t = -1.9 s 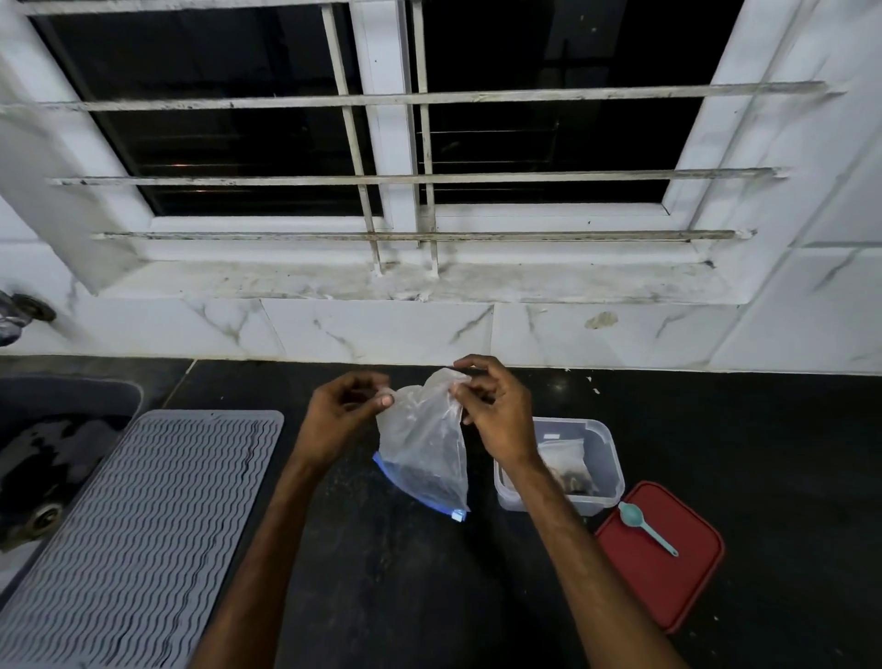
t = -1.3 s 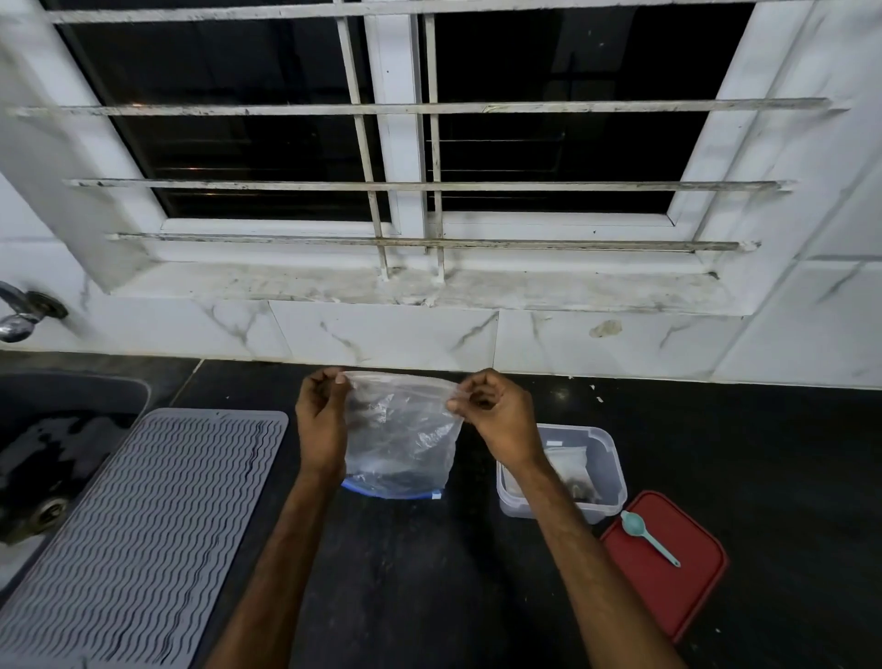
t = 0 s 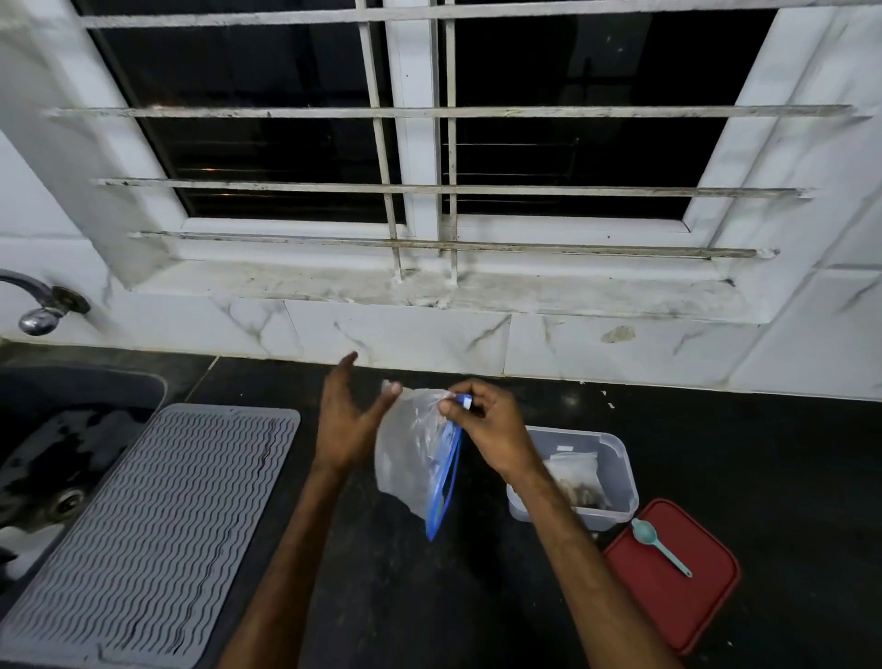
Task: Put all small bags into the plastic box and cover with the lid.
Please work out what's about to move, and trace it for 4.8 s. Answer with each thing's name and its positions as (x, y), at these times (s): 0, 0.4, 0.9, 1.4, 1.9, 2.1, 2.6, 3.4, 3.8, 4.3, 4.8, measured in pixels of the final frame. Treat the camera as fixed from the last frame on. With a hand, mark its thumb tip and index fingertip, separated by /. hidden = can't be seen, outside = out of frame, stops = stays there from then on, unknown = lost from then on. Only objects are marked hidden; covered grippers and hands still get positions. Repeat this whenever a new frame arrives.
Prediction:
clear zip bag with blue seal: (416, 452) (448, 444) (444, 470) (446, 486) (418, 458) (415, 457) (415, 473) (405, 481) stops
small teal spoon: (659, 545) (659, 545) (659, 545) (659, 545) (659, 545) (659, 545) (659, 545) (659, 545) (651, 540) (670, 490) (658, 483)
left hand: (397, 386)/(359, 356) (413, 434)/(420, 458) (386, 412)/(371, 393) (447, 395)/(448, 387) (355, 381)/(355, 382) (337, 391)/(337, 391) (400, 435)/(390, 401) (433, 476)/(422, 447) (638, 587)/(646, 568) (633, 627)/(634, 628) (619, 631)/(632, 604)
right hand: (439, 405)/(442, 400) (491, 381)/(486, 376) (464, 385)/(477, 388) (449, 392)/(456, 391) (474, 398)/(486, 402) (462, 397)/(465, 396) (441, 455)/(438, 458) (528, 442)/(523, 439) (642, 552)/(640, 535) (658, 502)/(664, 479) (643, 495)/(659, 467)

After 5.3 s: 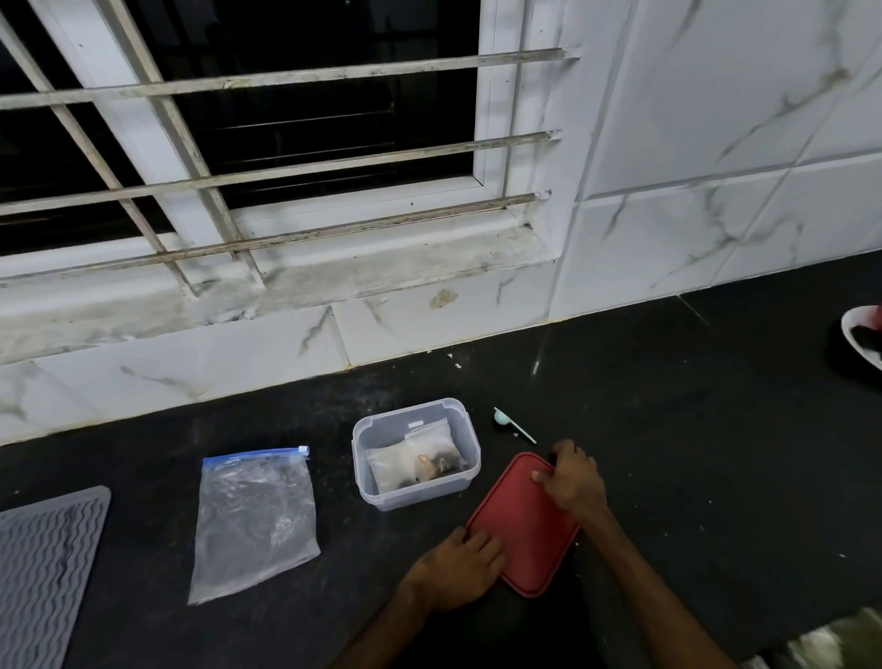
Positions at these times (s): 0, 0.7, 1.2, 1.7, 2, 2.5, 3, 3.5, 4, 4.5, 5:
red plastic lid: (525, 524) (483, 428) (407, 458) (416, 447) (416, 450) (417, 452) (417, 455) (414, 449) (415, 447) (407, 422) (407, 422)
clear plastic box: (416, 454) (416, 454) (416, 454) (416, 454) (416, 454) (414, 475) (410, 476) (411, 455) stops
left hand: (490, 581)/(490, 580) (428, 429)/(431, 415) (354, 462)/(338, 452) (367, 436)/(353, 412) (368, 433)/(355, 425) (361, 440)/(358, 428) (369, 416)/(360, 430) (366, 405)/(357, 410) (412, 429)/(398, 397) (406, 402)/(387, 372) (370, 430)/(337, 409)
right hand: (533, 472)/(555, 454) (571, 383)/(533, 401) (456, 432)/(459, 416) (464, 424)/(469, 397) (450, 418)/(456, 391) (449, 402)/(448, 393) (444, 404)/(451, 405) (441, 403)/(452, 395) (421, 423)/(427, 391) (414, 397)/(420, 366) (508, 444)/(505, 443)

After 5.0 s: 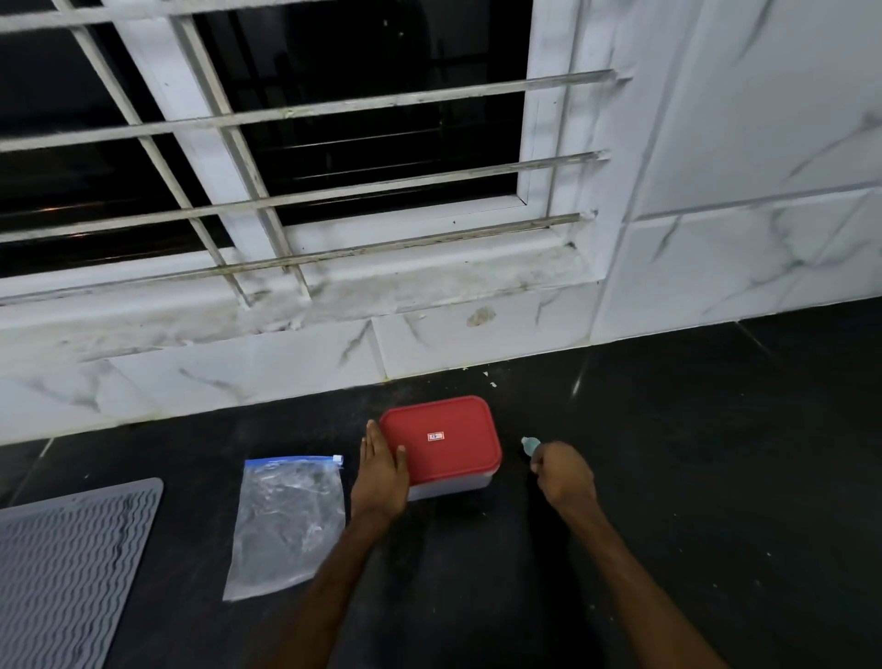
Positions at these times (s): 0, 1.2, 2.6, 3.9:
clear zip bag with blue seal: (285, 524) (277, 522) (337, 475) (329, 459)
red plastic lid: (438, 440) (433, 439) (409, 397) (403, 392)
small teal spoon: (533, 448) (465, 413) hidden (424, 377)
clear plastic box: (444, 469) (432, 469) (406, 421) (405, 417)
left hand: (401, 445)/(370, 421) (344, 470)/(318, 443) (376, 458)/(352, 422) (355, 470)/(334, 429)
right hand: (541, 470)/(537, 469) (440, 414)/(467, 399) (391, 400)/(407, 366) (310, 456)/(332, 433)

